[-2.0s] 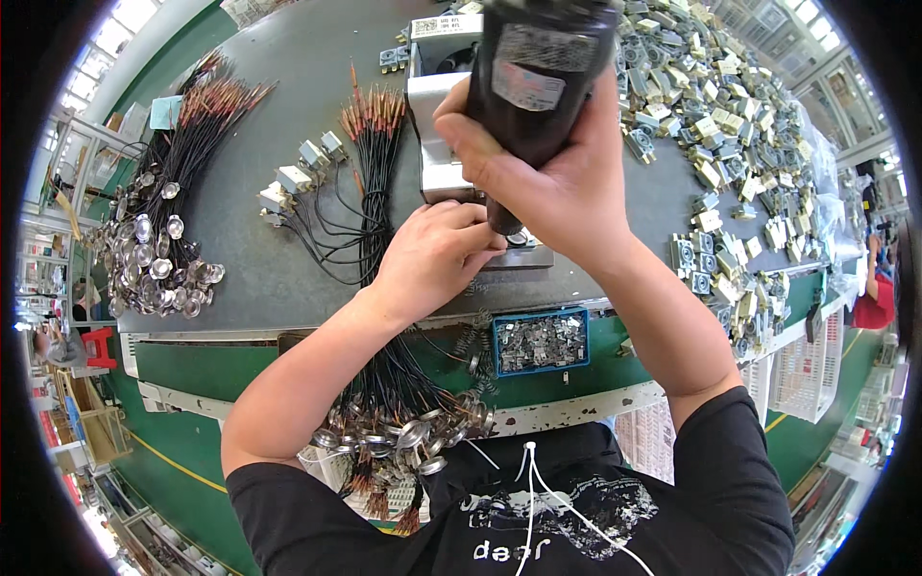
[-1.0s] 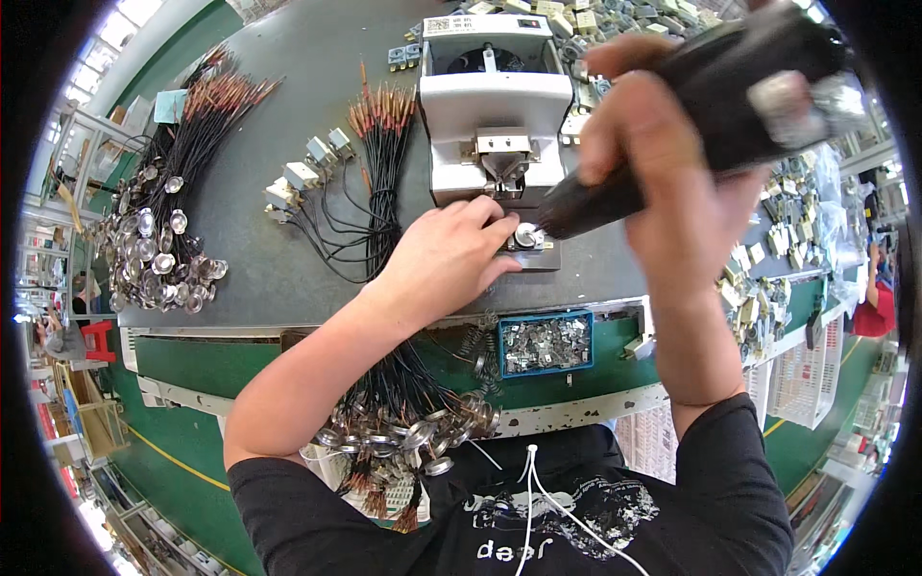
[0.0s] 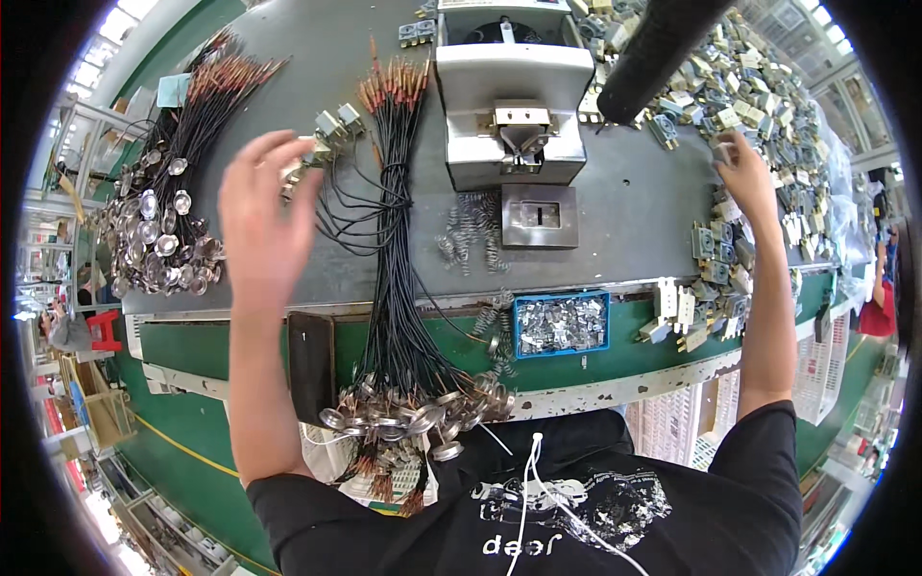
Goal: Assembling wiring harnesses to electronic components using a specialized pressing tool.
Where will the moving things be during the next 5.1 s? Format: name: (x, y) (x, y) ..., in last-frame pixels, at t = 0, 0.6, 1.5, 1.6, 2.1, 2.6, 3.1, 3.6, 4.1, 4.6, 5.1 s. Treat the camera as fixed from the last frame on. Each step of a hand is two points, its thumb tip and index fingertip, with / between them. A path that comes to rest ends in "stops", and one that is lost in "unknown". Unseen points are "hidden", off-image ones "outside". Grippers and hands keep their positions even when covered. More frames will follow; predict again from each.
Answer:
grey and cream thermostat body: (294, 173) (273, 184) stops
grey and cream thermostat body: (725, 147) (553, 256) (529, 211) (522, 209) (533, 215) stops
tied bundle of black wires with metal discs: (395, 266) (395, 266) (395, 266) (395, 266) (395, 266) (383, 288) (356, 285) (419, 307) stops
black wire with metal disc: hidden hidden hidden hidden hidden hidden (456, 237) (500, 252) (531, 232) (533, 236) (524, 259)
left hand: (314, 174)/(311, 145) (433, 228)/(436, 220) (430, 215)/(437, 194) (421, 208)/(426, 186) (341, 236)/(363, 220) (373, 303)/(339, 300) (349, 301)/(329, 298) (402, 209)/(416, 178) (497, 213)/(501, 193) (514, 214)/(513, 199) (525, 217)/(524, 205)
right hand: (719, 165)/(721, 137) (571, 264)/(547, 201) (538, 233)/(535, 209) (537, 230)/(531, 211) (541, 245)/(524, 230) (416, 320)/(413, 302) (472, 255)/(457, 263) (528, 285)/(508, 277) (566, 262)/(550, 239) (563, 243)/(569, 221) (551, 292)/(550, 266)

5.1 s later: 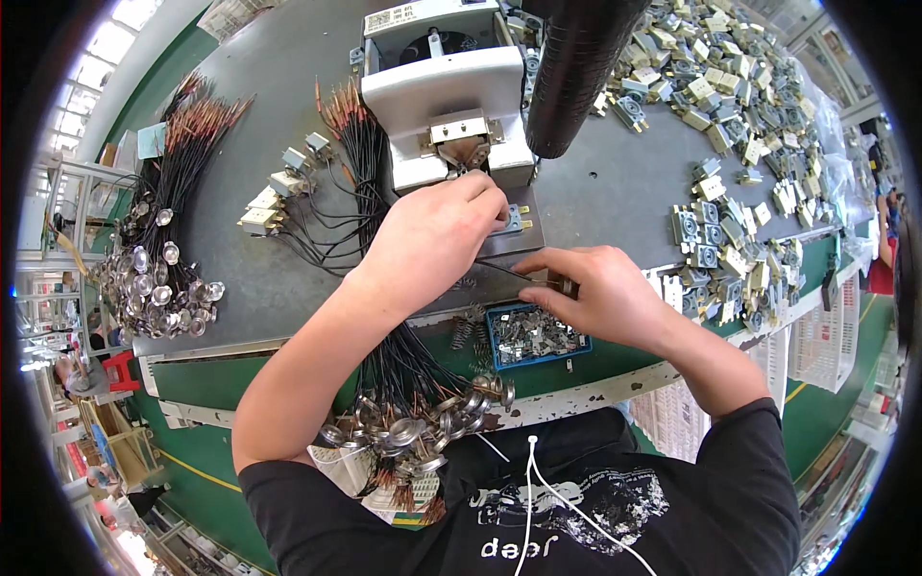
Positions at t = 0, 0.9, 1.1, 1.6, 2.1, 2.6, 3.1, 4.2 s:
black electric screwdriver: (582, 60) (582, 60) (582, 60) (582, 60) (582, 60) (595, 59) (587, 32) (456, 36)
black wire with metal disc: (497, 268) (501, 235) (490, 241) (504, 259) (506, 219) stops
left hand: (494, 225)/(490, 214) (468, 264)/(475, 245) (457, 261)/(471, 244) (484, 281)/(465, 266) (484, 252)/(502, 200) (490, 233)/(495, 202) (494, 232)/(500, 203) (493, 234)/(503, 204)
right hand: (529, 298)/(527, 271) (538, 206)/(532, 174) (539, 217)/(514, 205) (529, 279)/(511, 236) (642, 150)/(622, 107) (524, 17)/outside outside (388, 84)/outside

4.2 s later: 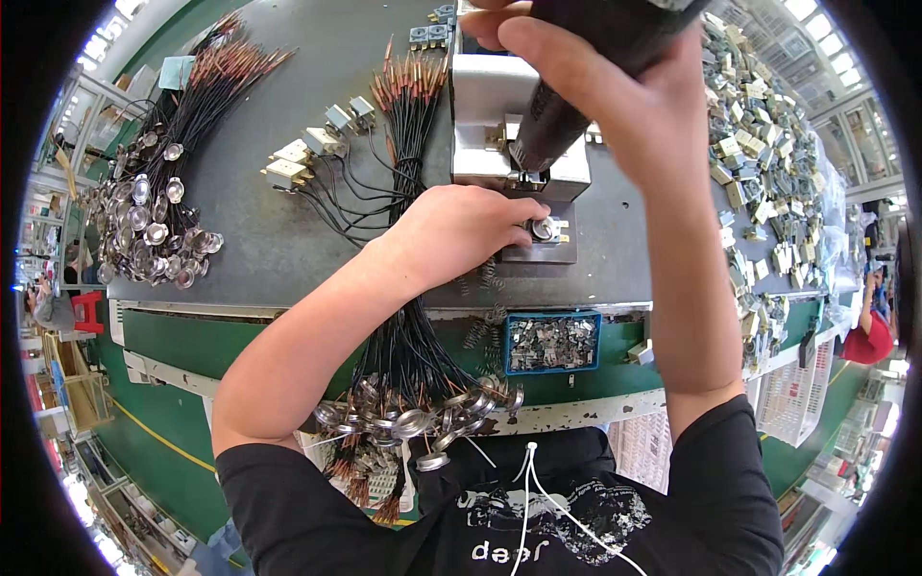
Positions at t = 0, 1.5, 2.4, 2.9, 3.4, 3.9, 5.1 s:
black electric screwdriver: (598, 55) (691, 76) (751, 54) (686, 60) (667, 55) (624, 37) (699, 132)
right hand: (553, 74)/outside (605, 41)/(612, 21) unknown

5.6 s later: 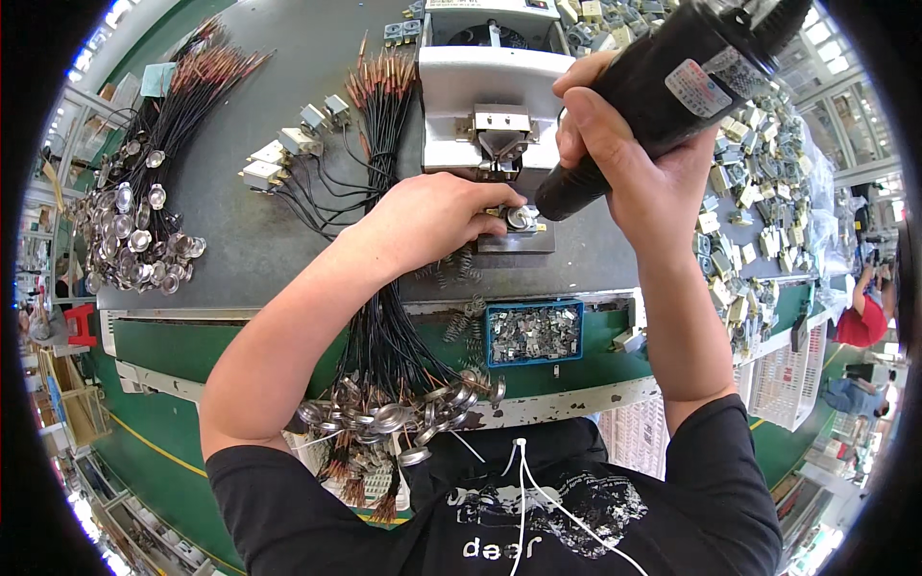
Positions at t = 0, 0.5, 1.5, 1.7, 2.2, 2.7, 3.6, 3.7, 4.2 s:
black electric screwdriver: (660, 104) (662, 114) (712, 151) (685, 60) (641, 44) (609, 21) (562, 25) (562, 27) (688, 95)
black wire with metal disc: (516, 217) (516, 217) (464, 226) (464, 226) (464, 226) (464, 226) (484, 224) (485, 224) (508, 220)
left hand: (502, 231)/(511, 204) (500, 230)/(510, 205) (517, 338)/(514, 334) (523, 333)/(526, 323) (530, 330)/(532, 320) (518, 316)/(531, 308) (460, 220)/(466, 205) (459, 220)/(465, 206) (497, 238)/(490, 226)
right hand: (570, 96)/(573, 82) (556, 110)/(564, 96) (779, 51)/(741, 43) (614, 7)/(630, 3) (556, 11)/outside outside outside outside (560, 78)/(578, 40)

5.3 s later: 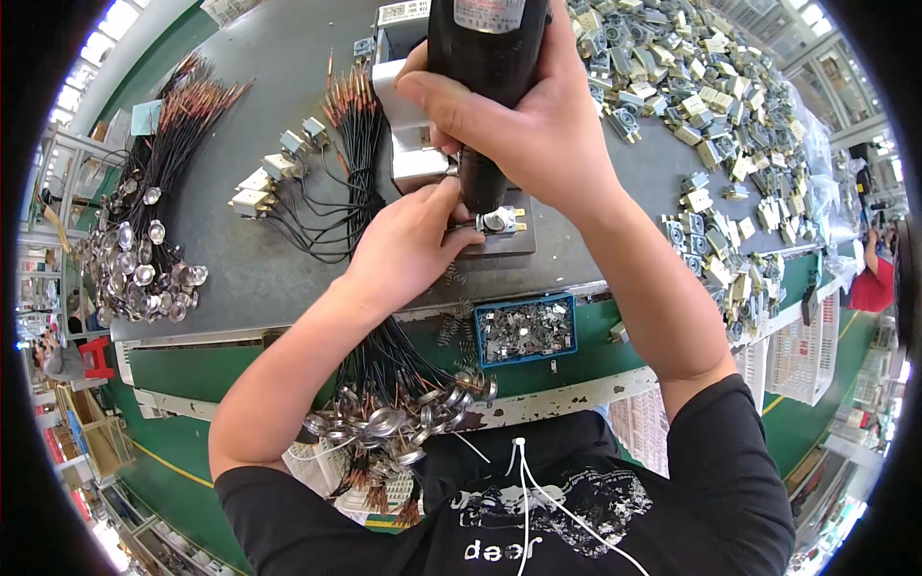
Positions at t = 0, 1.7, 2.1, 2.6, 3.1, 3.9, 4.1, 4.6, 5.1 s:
black electric screwdriver: (484, 72) (501, 86) stops
grey and cream thermostat body: (498, 220) (230, 134) (235, 178) stops
grey and cream thermostat body: hidden hidden hidden hidden (691, 175) (574, 231) (557, 232) (479, 231) (493, 227)
black wire with metal disc: (488, 222) (271, 196) hidden hidden hidden hidden hidden hidden hidden
small coil spring: hidden hidden hidden hidden hidden (354, 229) (371, 231) (349, 227) (325, 244)
left hand: (472, 233)/(456, 215) (235, 165)/(231, 134) (298, 190)/(291, 161) (390, 232)/(387, 225) (377, 230)/(373, 214) (362, 240)/(359, 217) (374, 243)/(373, 215) (357, 239)/(356, 208) (334, 254)/(331, 226)
right hand: (399, 87)/outside (509, 6)/outside (514, 55)/(507, 46) (712, 167)/(701, 131) (686, 180)/(686, 158) (584, 240)/(577, 196) (555, 258)/(555, 216) (503, 246)/(506, 232) (516, 242)/(514, 231)

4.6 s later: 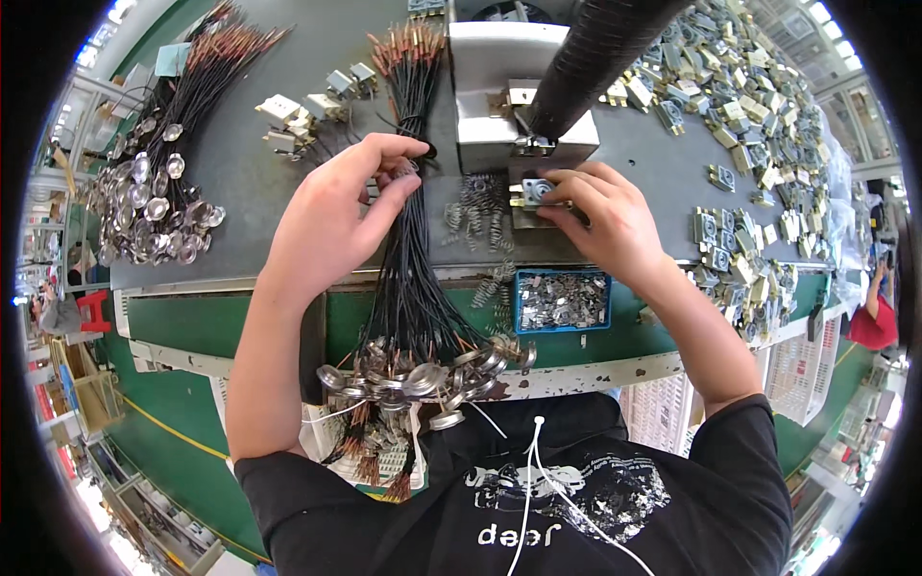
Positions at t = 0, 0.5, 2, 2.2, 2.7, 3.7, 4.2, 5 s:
black wire with metal disc: hidden hidden hidden hidden (451, 253) (528, 265) (531, 302) (536, 236)
small coil spring: (403, 170) (377, 183) hidden hidden hidden hidden hidden hidden
left hand: (411, 183)/(414, 151) (385, 195)/(387, 164) (387, 327)/(408, 314) (376, 331)/(402, 313) (368, 329)/(400, 312) (378, 314)/(409, 274) (426, 292)/(430, 265) (424, 286)/(448, 266)
right hand: (551, 214)/(557, 200) (563, 212)/(564, 200) (447, 328)/(435, 306) (428, 311)/(430, 284) (452, 264)/(450, 269) (468, 267)/(443, 254) (474, 286)/(459, 260) (599, 230)/(582, 200)

